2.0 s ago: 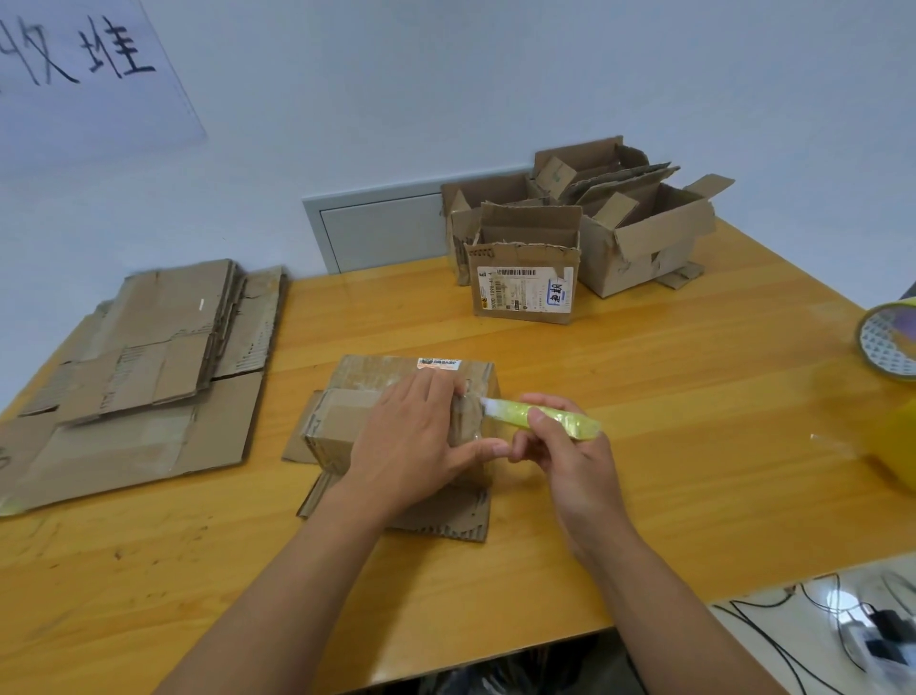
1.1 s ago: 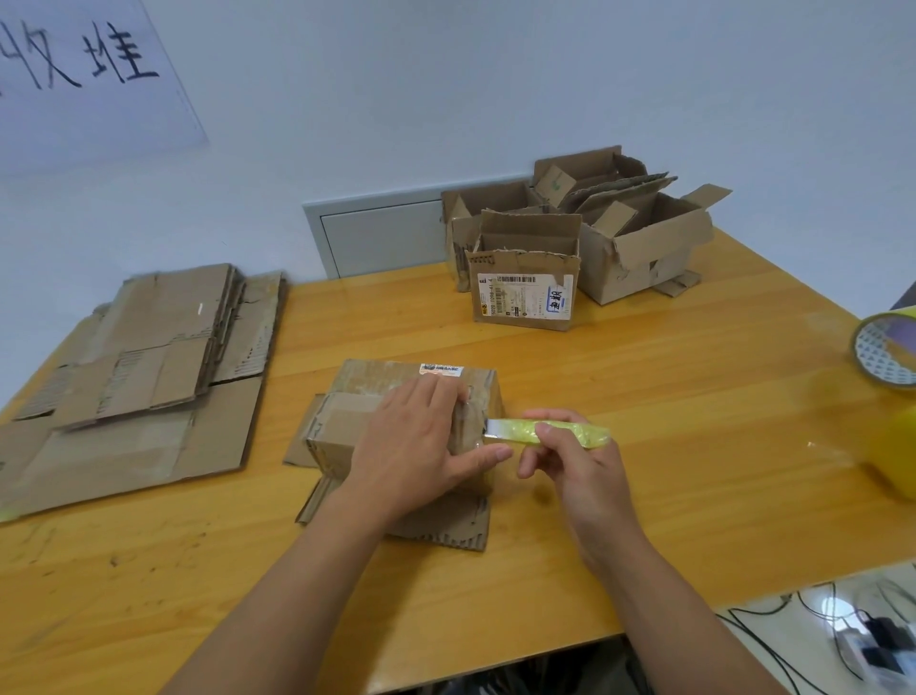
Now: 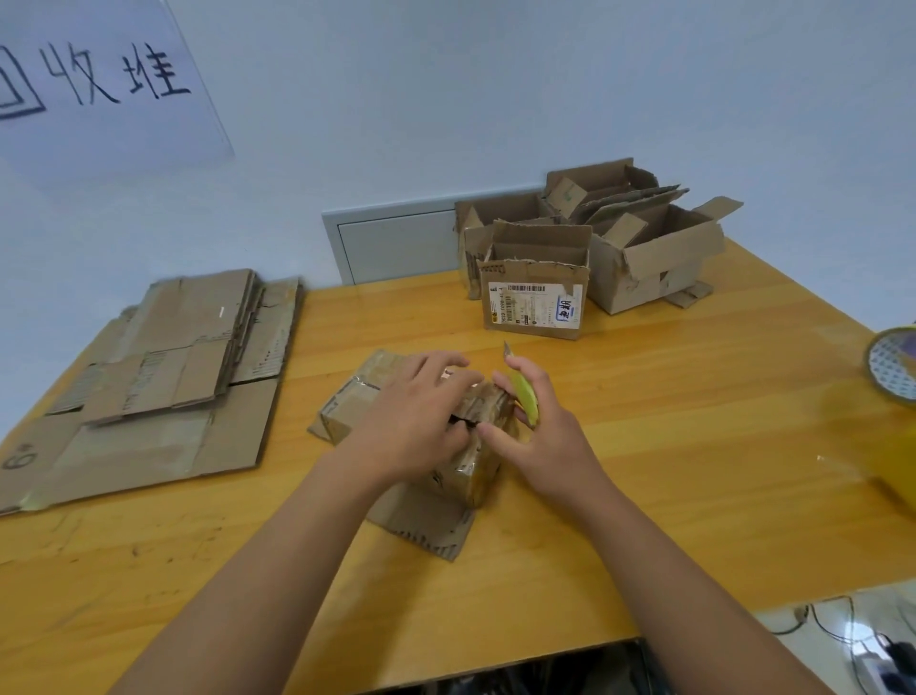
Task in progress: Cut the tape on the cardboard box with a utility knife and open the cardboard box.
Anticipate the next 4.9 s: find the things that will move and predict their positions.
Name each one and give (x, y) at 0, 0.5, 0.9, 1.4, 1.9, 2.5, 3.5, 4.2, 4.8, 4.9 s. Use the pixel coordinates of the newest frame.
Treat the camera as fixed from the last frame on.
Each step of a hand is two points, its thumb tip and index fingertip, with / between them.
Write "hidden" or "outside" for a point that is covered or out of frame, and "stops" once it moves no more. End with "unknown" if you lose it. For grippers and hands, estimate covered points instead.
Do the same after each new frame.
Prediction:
small taped cardboard box: (415, 433) (416, 435) (418, 434) (418, 434) (417, 435) (413, 433) (412, 430) (407, 441) (382, 451) (385, 441)
yellow utility knife: (522, 390) (560, 385) (544, 398) (533, 405) (549, 390) (541, 376) (548, 368) (520, 381) (447, 352) (425, 350)
left hand: (469, 413)/(483, 365) (466, 398)/(482, 374) (465, 397)/(483, 372) (466, 396)/(484, 374) (465, 386)/(482, 373) (460, 391)/(467, 371) (458, 404)/(465, 360) (441, 380)/(440, 379) (460, 459)/(425, 389) (466, 485)/(428, 398)
right hand: (475, 430)/(498, 359) (547, 379)/(551, 396) (531, 392)/(539, 399) (519, 397)/(524, 408) (534, 382)/(536, 388) (524, 371)/(527, 377) (532, 363)/(531, 369) (507, 378)/(495, 364) (431, 352)/(419, 350) (409, 354)/(400, 352)

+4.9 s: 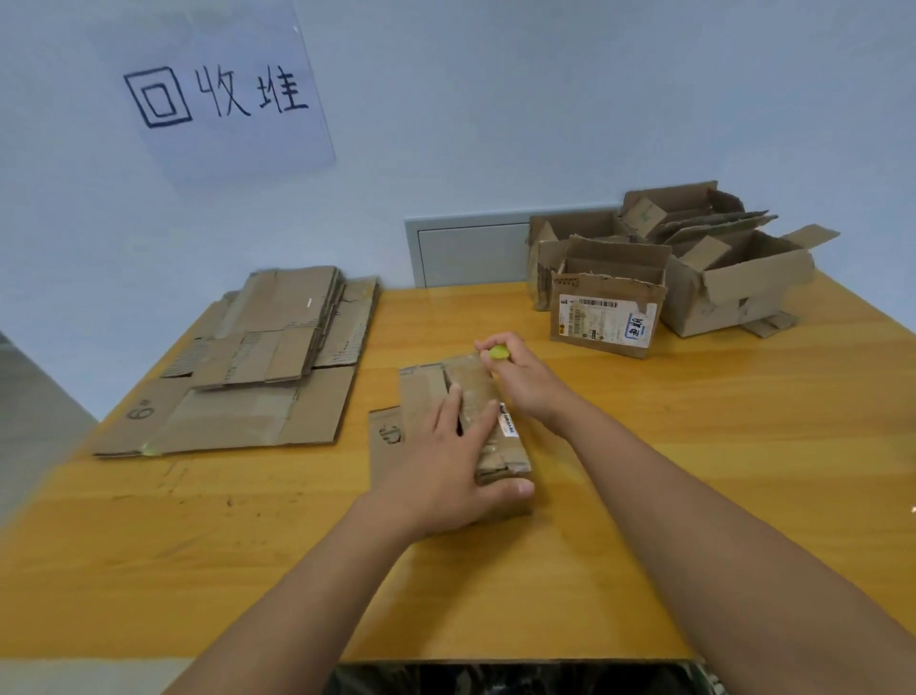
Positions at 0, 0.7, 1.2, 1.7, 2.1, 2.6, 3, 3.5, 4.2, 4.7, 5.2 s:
small taped cardboard box: (455, 433) (471, 448) (464, 435) (471, 430) (472, 431) (475, 429) (475, 429) (473, 427) (458, 448) (462, 433) (463, 435)
yellow utility knife: (498, 353) (599, 446) (562, 412) (589, 406) (622, 430) (592, 433) (593, 445) (571, 415) (558, 414) (560, 416) (628, 415)
left hand: (533, 482)/(499, 397) (521, 474)/(531, 414) (527, 436)/(517, 422) (528, 436)/(509, 418) (518, 435)/(512, 420) (549, 475)/(519, 413) (551, 478)/(521, 409) (550, 486)/(517, 410) (500, 496)/(501, 469) (518, 417)/(516, 358) (514, 407)/(518, 370)
right hand: (482, 354)/(474, 352) (545, 448)/(566, 436) (534, 435)/(526, 407) (546, 425)/(556, 404) (604, 423)/(596, 402) (591, 424)/(579, 419) (586, 436)/(572, 432) (565, 420)/(560, 380) (552, 412)/(544, 385) (555, 412)/(546, 384) (603, 406)/(600, 404)

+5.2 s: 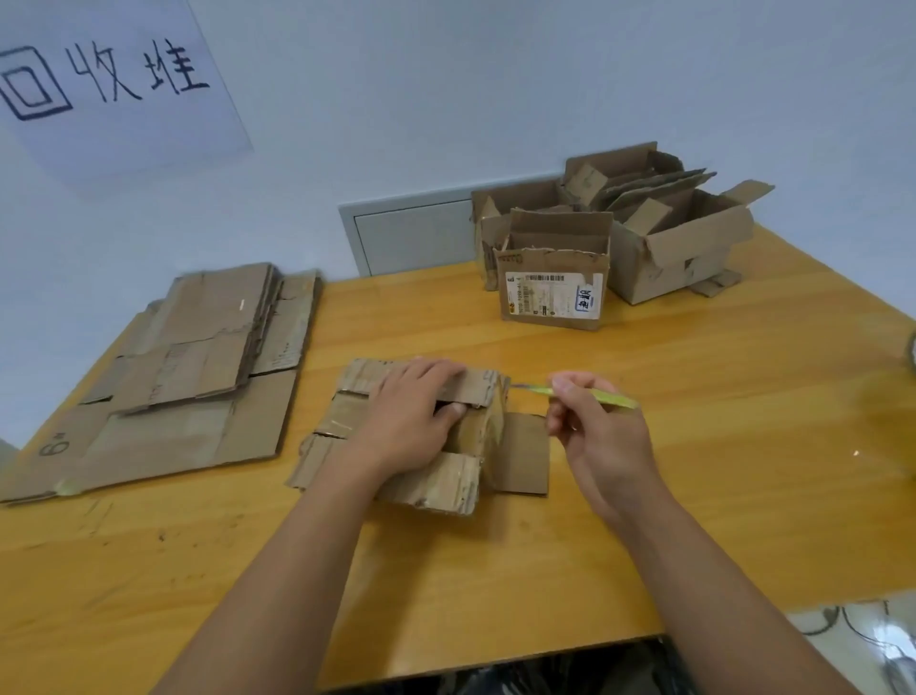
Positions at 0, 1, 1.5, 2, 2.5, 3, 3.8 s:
yellow utility knife: (575, 394) (537, 393) (541, 391) (535, 390) (567, 388) (523, 369) (575, 406)
left hand: (462, 397)/(464, 357) (465, 387)/(468, 366) (468, 379)/(471, 362) (466, 375)/(470, 361) (450, 379)/(440, 361) (462, 392)/(451, 338) (465, 385)/(450, 342)
right hand: (550, 387)/(546, 386) (538, 387)/(524, 385) (544, 383)/(533, 383) (537, 380)/(526, 382) (568, 378)/(561, 375) (517, 374)/(513, 341) (562, 407)/(556, 376)

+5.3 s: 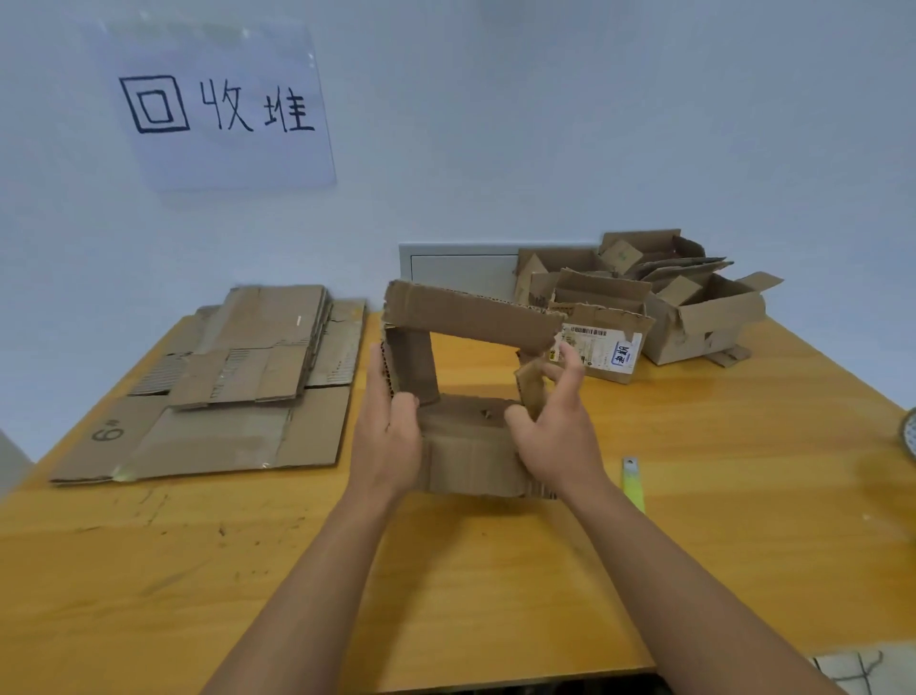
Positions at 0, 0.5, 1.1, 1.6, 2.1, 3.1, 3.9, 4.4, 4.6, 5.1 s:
small taped cardboard box: (469, 398) (490, 427) (534, 433) (486, 444) (473, 444) (476, 453) stops
left hand: (407, 391)/(379, 351) (405, 459)/(411, 393) (428, 410)/(445, 395) (441, 447)/(416, 420) (459, 463)/(418, 426) (463, 428)/(441, 411) (476, 456)/(453, 415) (482, 471)/(461, 430) (481, 478)/(462, 438) (484, 480)/(458, 443)
right hand: (511, 406)/(557, 339) (569, 432)/(560, 397) (591, 424)/(578, 404) (559, 428)/(544, 397) (475, 448)/(482, 410) (490, 460)/(498, 474) (480, 421)/(474, 402) (493, 453)/(490, 422) (492, 456)/(491, 424) (515, 468)/(550, 454)

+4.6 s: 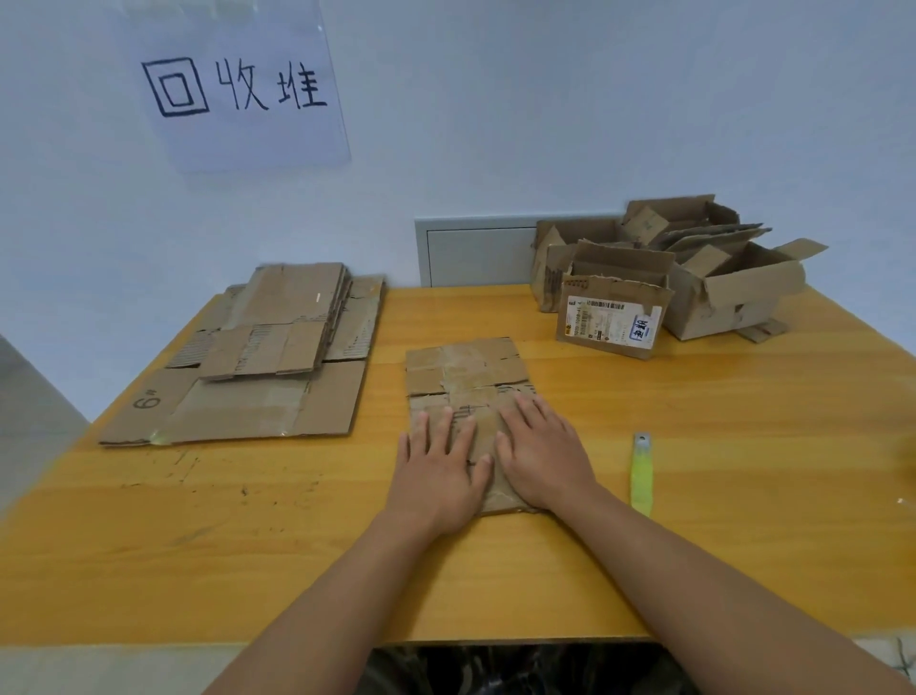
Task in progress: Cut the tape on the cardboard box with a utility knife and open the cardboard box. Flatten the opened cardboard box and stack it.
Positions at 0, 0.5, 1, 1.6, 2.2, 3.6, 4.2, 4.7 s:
small taped cardboard box: (475, 426) (482, 422) (474, 394) (373, 340) (295, 317) (279, 324) stops
left hand: (486, 450)/(470, 412) (488, 452)/(465, 416) (478, 444)/(438, 389) (346, 404)/(307, 348) (235, 338)/(235, 295) (299, 334)/(290, 312) (498, 354)/(488, 327) (595, 358)/(582, 333)
right hand: (499, 429)/(500, 398) (521, 441)/(559, 428) (520, 425)/(528, 403) (400, 367)/(411, 342) (290, 324)/(294, 295) (357, 347)/(358, 321) (542, 351)/(549, 311) (641, 365)/(646, 331)

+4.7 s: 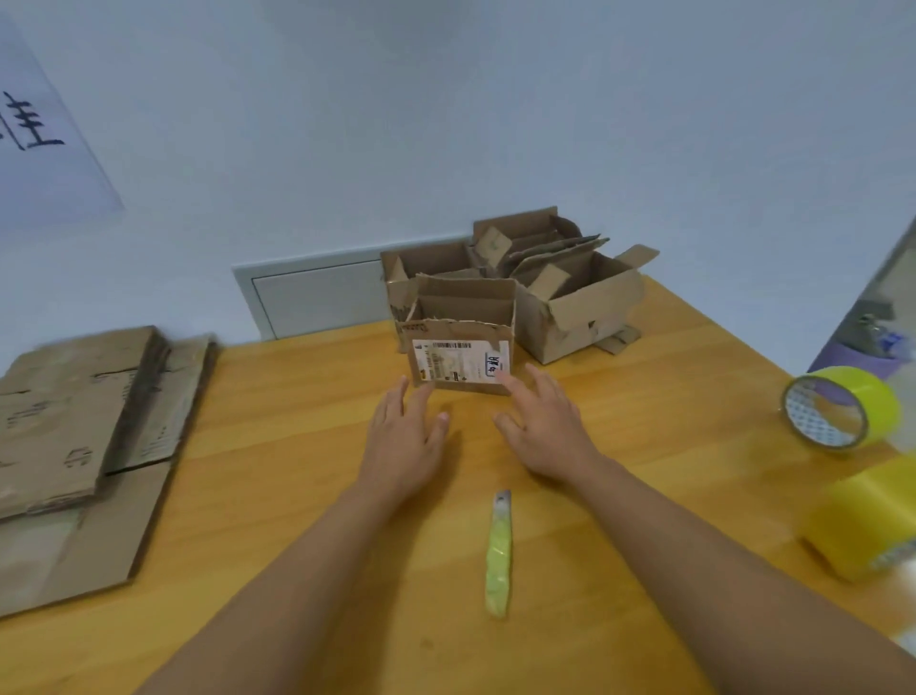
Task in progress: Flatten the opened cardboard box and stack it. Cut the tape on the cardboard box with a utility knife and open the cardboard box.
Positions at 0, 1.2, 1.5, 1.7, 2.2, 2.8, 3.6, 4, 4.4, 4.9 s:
yellow utility knife: (498, 553) (498, 553) (496, 537) (495, 526) (372, 434) (343, 451) (294, 472) (293, 466) (285, 473) (280, 480)
cardboard box with white shipping label: (461, 338) (316, 461) (317, 456) (320, 454) (249, 445) (307, 517) (301, 553) (311, 553) stops
left hand: (444, 411)/(431, 381) (287, 535)/(264, 492) (338, 508)/(291, 425) (339, 489)/(310, 427) (195, 445)/(219, 451) (239, 494)/(257, 470) (245, 547)/(266, 474) (244, 527)/(271, 482) (232, 532)/(267, 480) (237, 535)/(271, 484)
right hand: (494, 410)/(497, 369) (366, 503)/(378, 419) (453, 517)/(479, 479) (474, 534)/(470, 496) (354, 481)/(384, 416) (306, 476)/(355, 438) (285, 473)/(260, 456) (260, 467)/(249, 450) (269, 485)/(264, 450) (264, 494)/(261, 461)

